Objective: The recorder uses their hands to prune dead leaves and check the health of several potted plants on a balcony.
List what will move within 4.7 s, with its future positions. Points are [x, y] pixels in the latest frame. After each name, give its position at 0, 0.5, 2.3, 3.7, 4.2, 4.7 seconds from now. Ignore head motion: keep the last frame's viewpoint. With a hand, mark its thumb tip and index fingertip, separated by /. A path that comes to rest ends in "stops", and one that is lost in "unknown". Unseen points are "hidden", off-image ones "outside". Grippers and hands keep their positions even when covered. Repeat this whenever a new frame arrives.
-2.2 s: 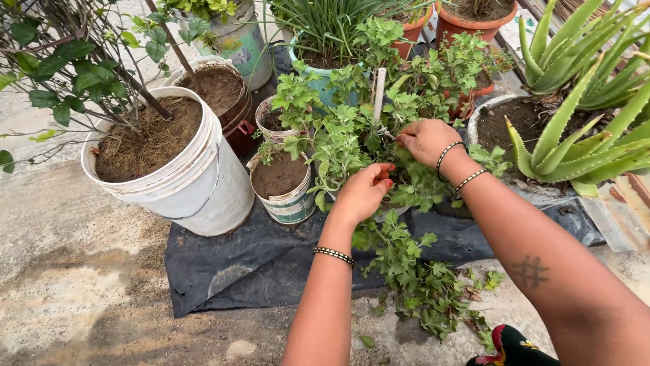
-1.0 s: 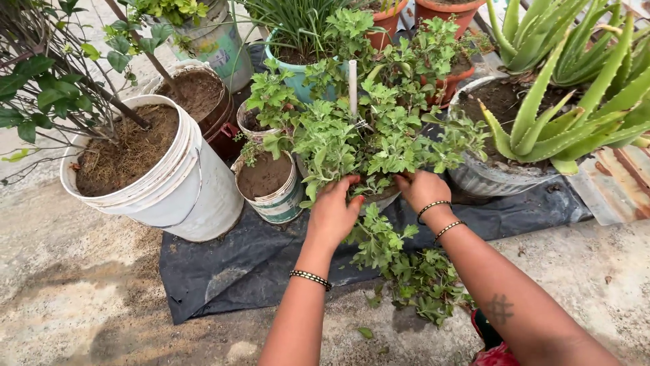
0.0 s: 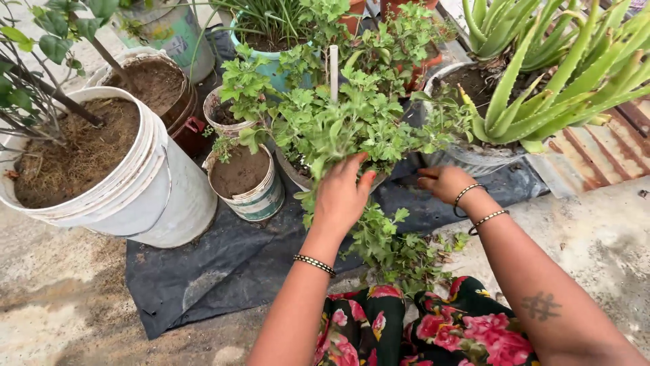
left hand: [370, 175]/[360, 155] [368, 244]/[350, 209] [156, 200]/[125, 172] [155, 182]/[128, 158] [111, 192]/[78, 154] [103, 200]/[68, 173]
right hand: [418, 186]/[421, 179] [385, 232]/[393, 186] unknown

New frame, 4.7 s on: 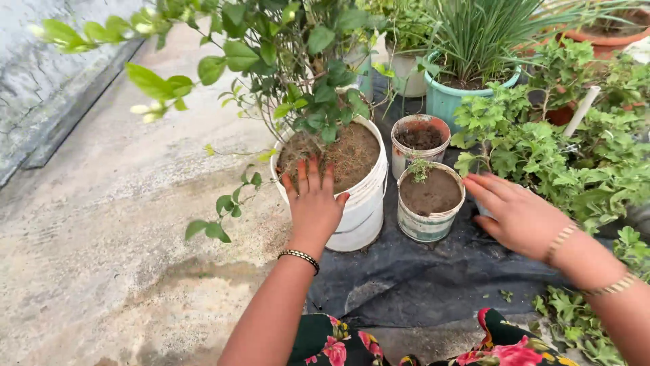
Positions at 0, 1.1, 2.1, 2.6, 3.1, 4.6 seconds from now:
thin leafy jasmine branch: [229, 204] [229, 204] [253, 127] [246, 142] [237, 153] [246, 168]
left hand: [347, 193]/[328, 163] [349, 148]/[344, 136] [337, 144]/[332, 140] [331, 146]/[322, 147] [341, 167]/[330, 157] [336, 163]/[333, 161]
right hand: [483, 224]/[472, 183] [364, 126]/[364, 117] [350, 151]/[347, 146] [347, 152]/[347, 146] [356, 151]/[354, 146] [357, 160]/[356, 160]

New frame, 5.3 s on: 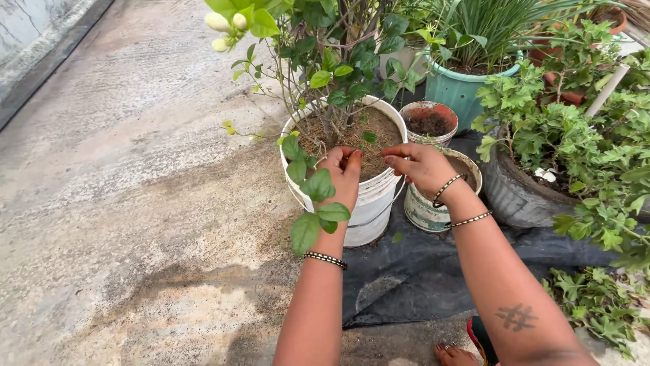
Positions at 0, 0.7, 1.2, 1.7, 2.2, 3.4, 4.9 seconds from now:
thin leafy jasmine branch: [313, 181] [293, 182] [301, 178] [301, 177] [299, 183] [310, 174] [353, 158]
left hand: [358, 153]/[358, 155] [351, 158]/[350, 161] [356, 161]/[356, 163] [363, 163]/[360, 165] [367, 164]/[363, 164] [324, 187]/[316, 172] [366, 163]/[366, 158]
right hand: [388, 164]/[384, 157] [360, 155]/[355, 155] [385, 174]/[389, 165] [377, 146]/[376, 137] [385, 144]/[386, 140] [381, 154]/[379, 147] [388, 177]/[390, 160]

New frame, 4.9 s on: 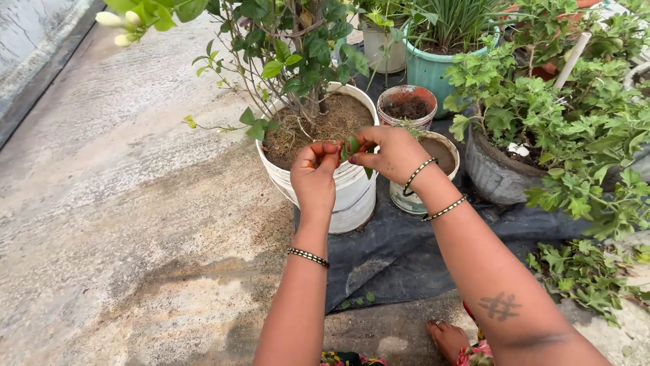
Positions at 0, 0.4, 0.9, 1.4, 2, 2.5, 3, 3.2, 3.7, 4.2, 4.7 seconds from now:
thin leafy jasmine branch: [320, 145] [319, 149] [323, 144] [327, 148] [332, 150] [340, 153] [308, 152] [317, 156] [325, 162] [324, 187] [326, 173]
left hand: [335, 150]/[334, 145] [334, 149]/[319, 148] [339, 152]/[338, 142] [340, 153]/[340, 144] [349, 156]/[348, 148] [356, 160]/[356, 152] [321, 156]/[322, 148] [331, 159]/[330, 152] [343, 163]/[342, 159] [330, 191]/[328, 188] [342, 175]/[340, 171]
right hand: [353, 162]/[356, 146] [353, 169]/[357, 147] [354, 169]/[353, 151] [360, 169]/[360, 161] [366, 174]/[367, 168] [376, 179]/[375, 174] [388, 181]/[383, 173] [382, 174]/[378, 162] [365, 190]/[362, 183] [370, 197]/[370, 195] [377, 192]/[377, 191]

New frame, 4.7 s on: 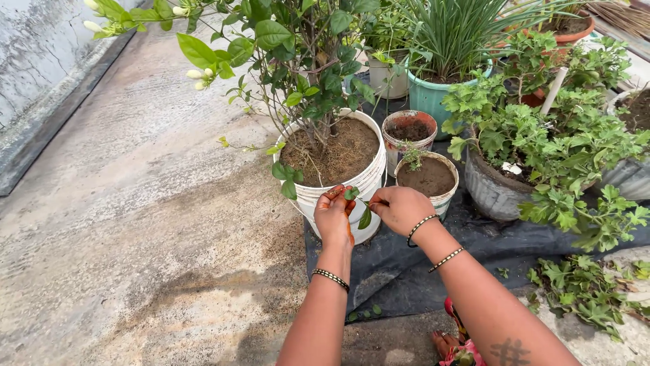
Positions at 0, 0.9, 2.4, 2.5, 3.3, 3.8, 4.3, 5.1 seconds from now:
thin leafy jasmine branch: [327, 189] [319, 184] [320, 188] [319, 188] [302, 188] [330, 191] stops
left hand: [343, 192]/[341, 188] [329, 183]/[328, 181] [329, 188]/[328, 185] [330, 188]/[329, 185] [318, 191]/[315, 189] [342, 195]/[342, 194] [343, 198]/[345, 197] [339, 199]/[340, 196]
right hand: [373, 207]/[374, 205] [359, 200]/[362, 197] [353, 208]/[352, 197] [353, 208]/[354, 201] [356, 232]/[358, 228] [356, 207]/[350, 194] [357, 205]/[356, 202] [347, 214]/[347, 197]

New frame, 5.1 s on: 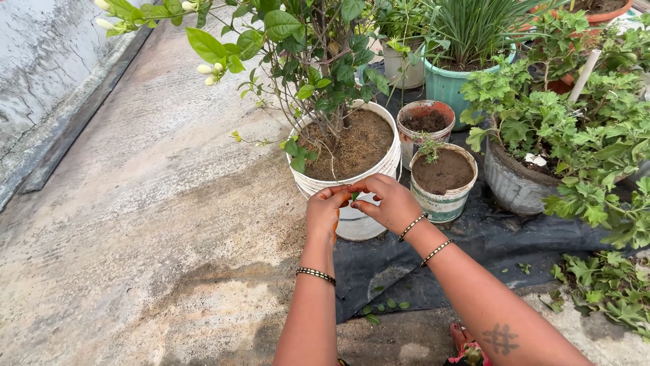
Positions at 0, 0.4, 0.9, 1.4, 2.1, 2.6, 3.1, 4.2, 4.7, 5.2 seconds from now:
thin leafy jasmine branch: [338, 184] [343, 183] [343, 183] [346, 185] [303, 154] [302, 164] [327, 175] [331, 179] [337, 178] [326, 180]
left hand: [347, 190]/[349, 188] [355, 196]/[356, 188] [359, 197]/[358, 188] [362, 200]/[359, 189] [271, 168]/[279, 153] [307, 176]/[279, 147] [310, 187]/[314, 181] [322, 197]/[303, 172] [322, 199]/[306, 171] [324, 194]/[320, 178]
right hand: [355, 205]/[355, 188] [364, 190]/[364, 185] [365, 190]/[361, 178] [374, 176]/[374, 173] [362, 175]/[362, 169] [347, 183]/[347, 177] [335, 174]/[328, 167] [335, 185]/[324, 169] [339, 177]/[335, 174] [348, 200]/[350, 192]

